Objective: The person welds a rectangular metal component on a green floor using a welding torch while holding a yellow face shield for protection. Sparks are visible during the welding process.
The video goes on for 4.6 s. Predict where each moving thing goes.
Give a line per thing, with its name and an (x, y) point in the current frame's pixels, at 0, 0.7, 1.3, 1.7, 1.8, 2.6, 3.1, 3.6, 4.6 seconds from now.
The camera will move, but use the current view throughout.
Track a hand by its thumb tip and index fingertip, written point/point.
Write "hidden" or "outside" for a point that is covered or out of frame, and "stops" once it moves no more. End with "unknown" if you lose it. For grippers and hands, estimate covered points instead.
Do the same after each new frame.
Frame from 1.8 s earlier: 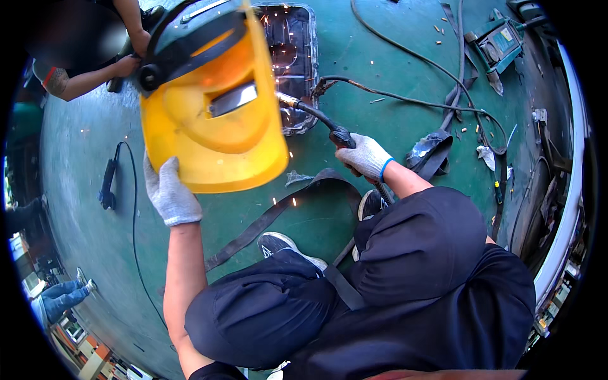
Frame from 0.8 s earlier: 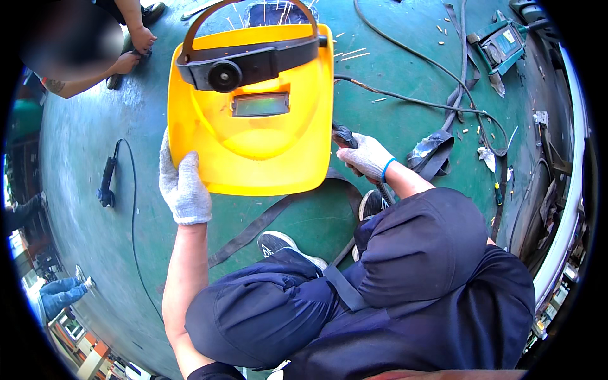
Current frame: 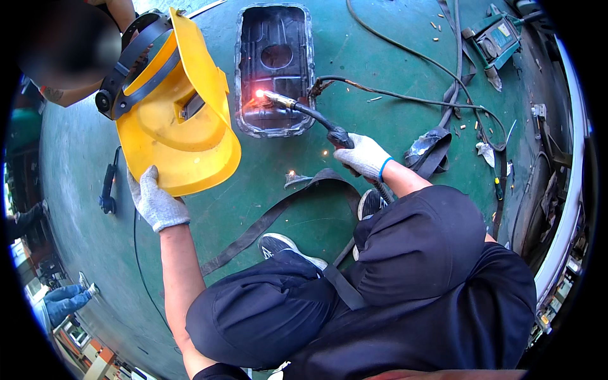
yellow welding face shield: (174, 114) (253, 117) (175, 113) (190, 111) (202, 112) (200, 112) (188, 113) (246, 119) (174, 117)
left hand: (151, 168)/(134, 156) (190, 160)/(173, 133) (150, 167)/(134, 155) (158, 166)/(141, 150) (164, 166)/(146, 148) (161, 165)/(144, 148) (159, 166)/(144, 151) (186, 160)/(171, 135) (153, 168)/(141, 154)

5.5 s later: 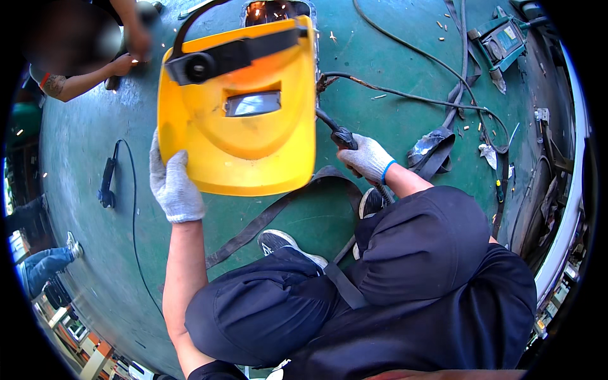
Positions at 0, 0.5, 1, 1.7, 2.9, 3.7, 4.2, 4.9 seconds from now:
yellow welding face shield: (238, 111) (182, 107) (241, 112) (190, 106) (254, 114) (205, 107) (254, 115) (181, 111)
left hand: (177, 154)/(162, 130) (153, 161)/(138, 146) (185, 154)/(170, 131) (160, 158)/(143, 142) (190, 151)/(176, 126) (169, 158)/(153, 139) (192, 151)/(178, 126) (155, 162)/(143, 145)

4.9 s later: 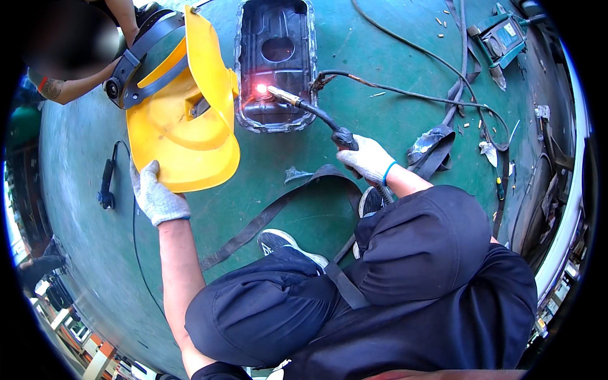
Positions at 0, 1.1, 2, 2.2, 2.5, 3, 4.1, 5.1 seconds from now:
yellow welding face shield: (179, 111) (244, 113) (200, 110) (244, 114) (258, 117) (199, 109) (257, 120) (255, 119)
left hand: (153, 163)/(141, 146) (182, 153)/(169, 129) (163, 160)/(149, 140) (180, 153)/(166, 128) (184, 152)/(170, 125) (155, 158)/(141, 137) (182, 152)/(172, 126) (179, 153)/(167, 125)

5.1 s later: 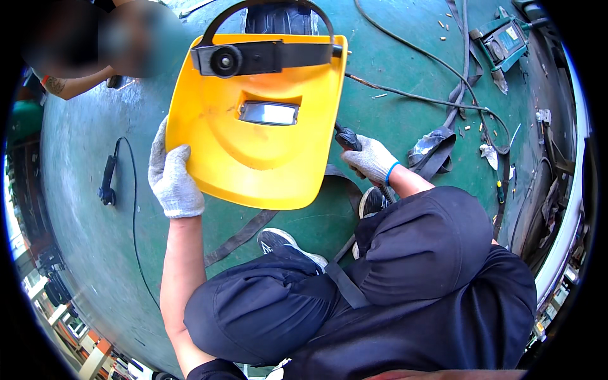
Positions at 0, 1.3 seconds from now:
yellow welding face shield: (257, 118) (227, 109)

